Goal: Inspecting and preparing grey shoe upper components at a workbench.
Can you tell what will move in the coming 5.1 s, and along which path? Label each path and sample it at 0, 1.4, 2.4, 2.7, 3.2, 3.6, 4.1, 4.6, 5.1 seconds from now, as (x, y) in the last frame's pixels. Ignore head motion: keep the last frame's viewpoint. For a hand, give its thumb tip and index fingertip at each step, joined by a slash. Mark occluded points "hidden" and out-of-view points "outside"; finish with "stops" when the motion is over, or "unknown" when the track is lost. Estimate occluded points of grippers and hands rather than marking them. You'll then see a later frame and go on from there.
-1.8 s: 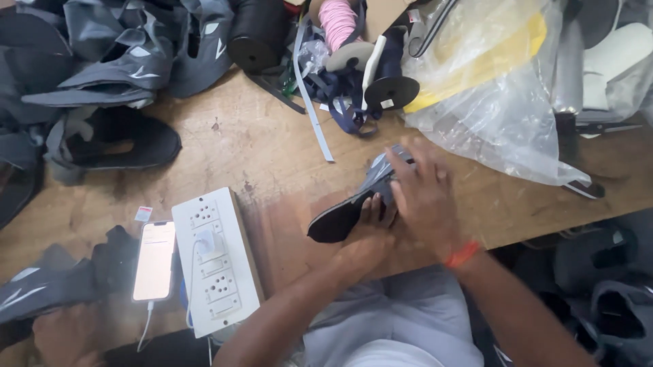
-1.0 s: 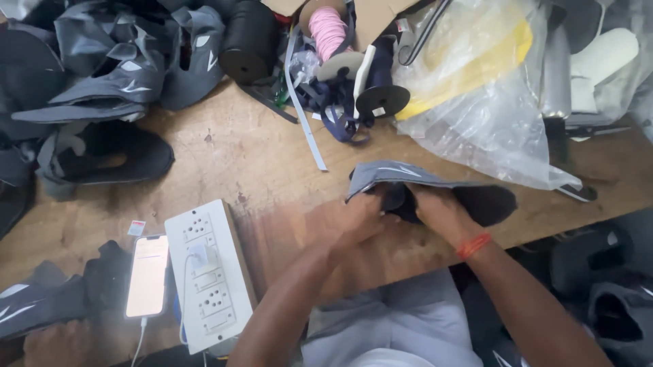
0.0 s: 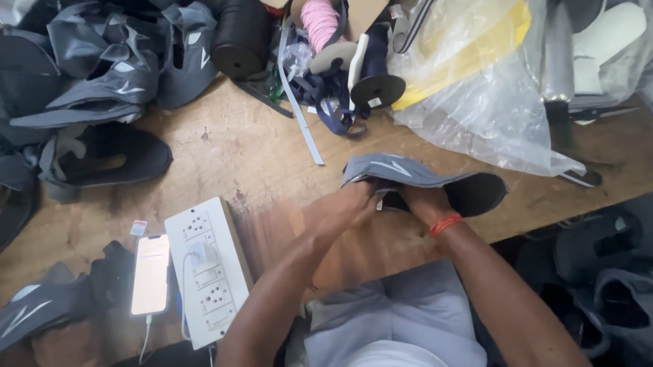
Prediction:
grey shoe upper with white logo: (418, 180) (419, 189) (430, 188) (615, 254) hidden hidden hidden hidden hidden
grey shoe upper with white logo: hidden hidden (293, 156) (293, 156) (283, 161) (347, 195) (395, 290) (395, 277) (377, 184)
left hand: (383, 191)/(385, 184) (394, 238)/(393, 191) (399, 201)/(401, 163) (471, 206)/(472, 195) (328, 173)/(310, 167) (383, 219)/(368, 201) (373, 208)/(383, 186) (379, 212)/(359, 148) (364, 226)/(363, 216)
right hand: (400, 178)/(399, 164) (417, 228)/(401, 210) (386, 234)/(377, 212) (359, 283)/(350, 267) (367, 273)/(354, 259) (422, 235)/(430, 209) (429, 244)/(409, 218) (440, 230)/(418, 202) (435, 193)/(418, 175)

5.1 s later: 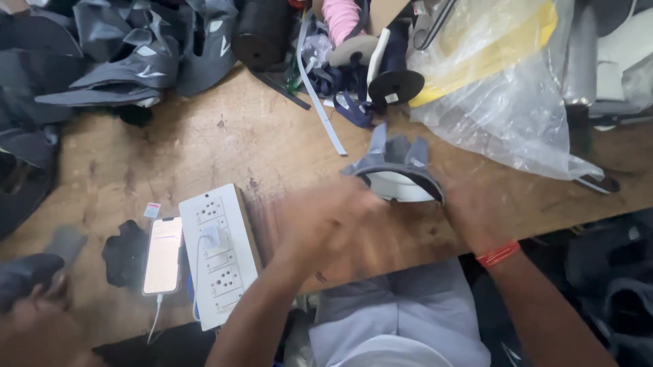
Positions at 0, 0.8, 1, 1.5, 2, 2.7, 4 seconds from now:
grey shoe upper with white logo: (396, 168) (400, 157) (404, 163) (397, 155) (404, 146) (398, 163) (434, 164)
left hand: (378, 212)/(377, 203) (378, 201)/(375, 200) (381, 206)/(378, 215) (404, 189)/(393, 187) (402, 198)/(397, 173) (395, 197)/(393, 180) (428, 192)/(435, 181)
right hand: (446, 188)/(430, 170) (405, 180)/(414, 174) (409, 181)/(410, 160) (408, 170)/(411, 170) (396, 151)/(390, 138) (400, 184)/(400, 184) (416, 195)/(411, 172)

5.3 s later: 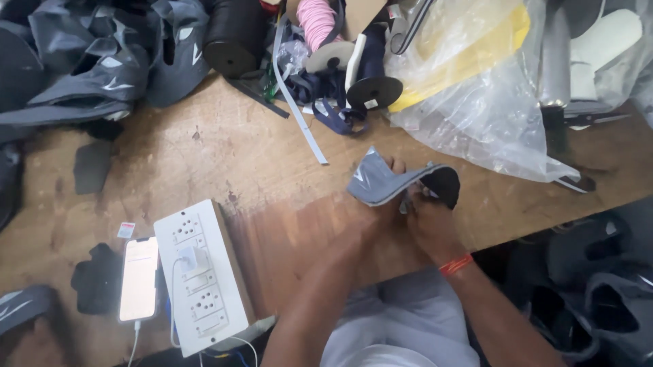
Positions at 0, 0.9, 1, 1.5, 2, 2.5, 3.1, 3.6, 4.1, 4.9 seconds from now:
grey shoe upper with white logo: (398, 181) (404, 206) (410, 199) (408, 188) (421, 188) (354, 174) (368, 187) (373, 177) (376, 203) (389, 208)
left hand: (407, 182)/(389, 168) (413, 184)/(415, 179) (420, 183)/(420, 179) (436, 178)/(428, 183) (439, 187)/(438, 181) (363, 193)/(370, 172) (386, 186)/(386, 170) (388, 174)/(393, 160) (375, 201)/(380, 179) (381, 236)/(374, 210)
right hand: (409, 209)/(408, 188) (404, 206)/(399, 178) (404, 207)/(396, 181) (408, 236)/(397, 189) (420, 193)/(411, 174) (386, 200)/(382, 179) (404, 202)/(394, 184) (404, 191)/(402, 186) (397, 224)/(396, 206) (387, 213)/(386, 201)

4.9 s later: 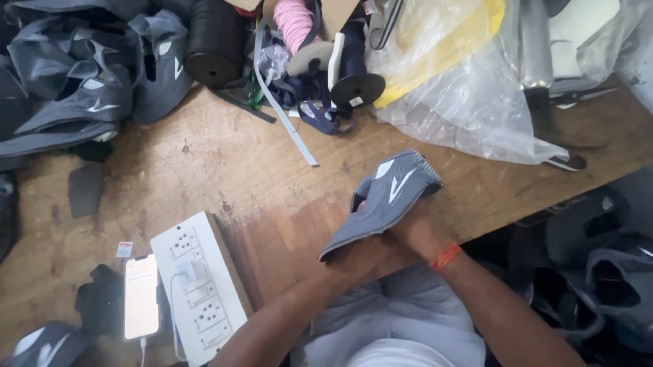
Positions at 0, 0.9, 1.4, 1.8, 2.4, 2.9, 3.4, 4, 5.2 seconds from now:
grey shoe upper with white logo: (383, 202) (330, 210) (347, 194) (408, 180) (415, 186) (416, 176) (421, 183) (421, 185) (407, 196)
left hand: (377, 231)/(369, 205) (396, 223)/(392, 202) (383, 199)/(367, 179) (364, 194)/(365, 183) (370, 191)/(373, 179) (383, 196)/(385, 185) (385, 225)/(380, 228) (384, 233)/(381, 237) (419, 259)/(398, 225)
right hand: (381, 207)/(379, 195) (395, 194)/(395, 174) (386, 217)/(384, 216) (387, 200)/(379, 180) (408, 191)/(393, 171) (399, 179)/(394, 165) (405, 179)/(395, 163) (412, 194)/(401, 175) (388, 206)/(373, 185)

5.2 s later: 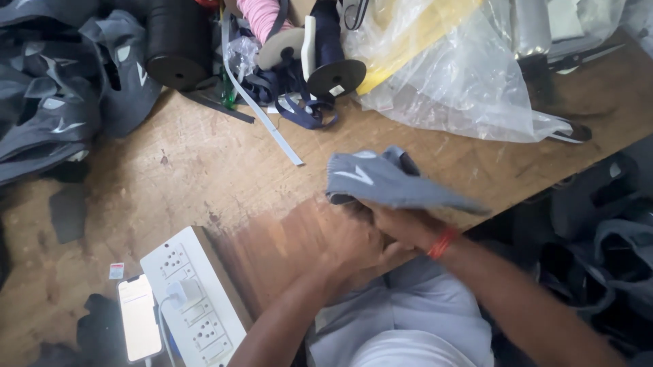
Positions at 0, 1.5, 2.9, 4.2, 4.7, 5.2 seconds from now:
grey shoe upper with white logo: (122, 71) (122, 71) (132, 90) (403, 276) (396, 278) (355, 189)
left hand: (409, 252)/(386, 216) (416, 190)/(432, 173) (152, 78)/(150, 76) (346, 214)/(357, 180) (349, 197)/(364, 186) (412, 271)/(378, 233)
right hand: (373, 199)/(357, 178) (397, 230)/(390, 215) (396, 213)/(396, 199) (423, 254)/(422, 213) (425, 247)/(412, 219) (405, 185)/(400, 175)

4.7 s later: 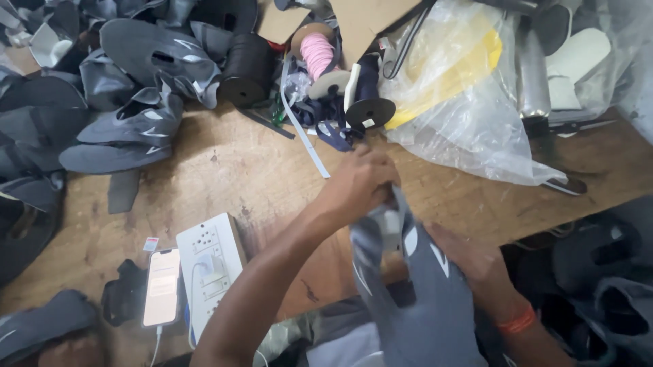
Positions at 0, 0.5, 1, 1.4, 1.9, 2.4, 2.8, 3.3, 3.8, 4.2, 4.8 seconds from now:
grey shoe upper with white logo: (413, 275) (386, 199) (391, 171) (403, 173) (404, 179) (403, 174) (409, 181) (402, 176) (396, 163) (399, 184) (414, 191)
left hand: (384, 194)/(398, 186) (430, 264)/(402, 234) (381, 209)/(379, 195) (390, 192)/(389, 184) (388, 201)/(388, 194) (381, 209)/(380, 199) (358, 241)/(357, 227) (405, 216)/(401, 199) (395, 219)/(388, 189) (409, 224)/(406, 199) (393, 238)/(398, 222)
right hand: (442, 246)/(435, 218) (429, 198)/(426, 190) (401, 199)/(394, 188) (408, 192)/(410, 186) (409, 191)/(411, 191) (411, 184)/(409, 187) (410, 201)/(409, 196) (406, 197)/(404, 194) (396, 180)/(397, 176) (405, 205)/(407, 202) (413, 201)/(407, 183)

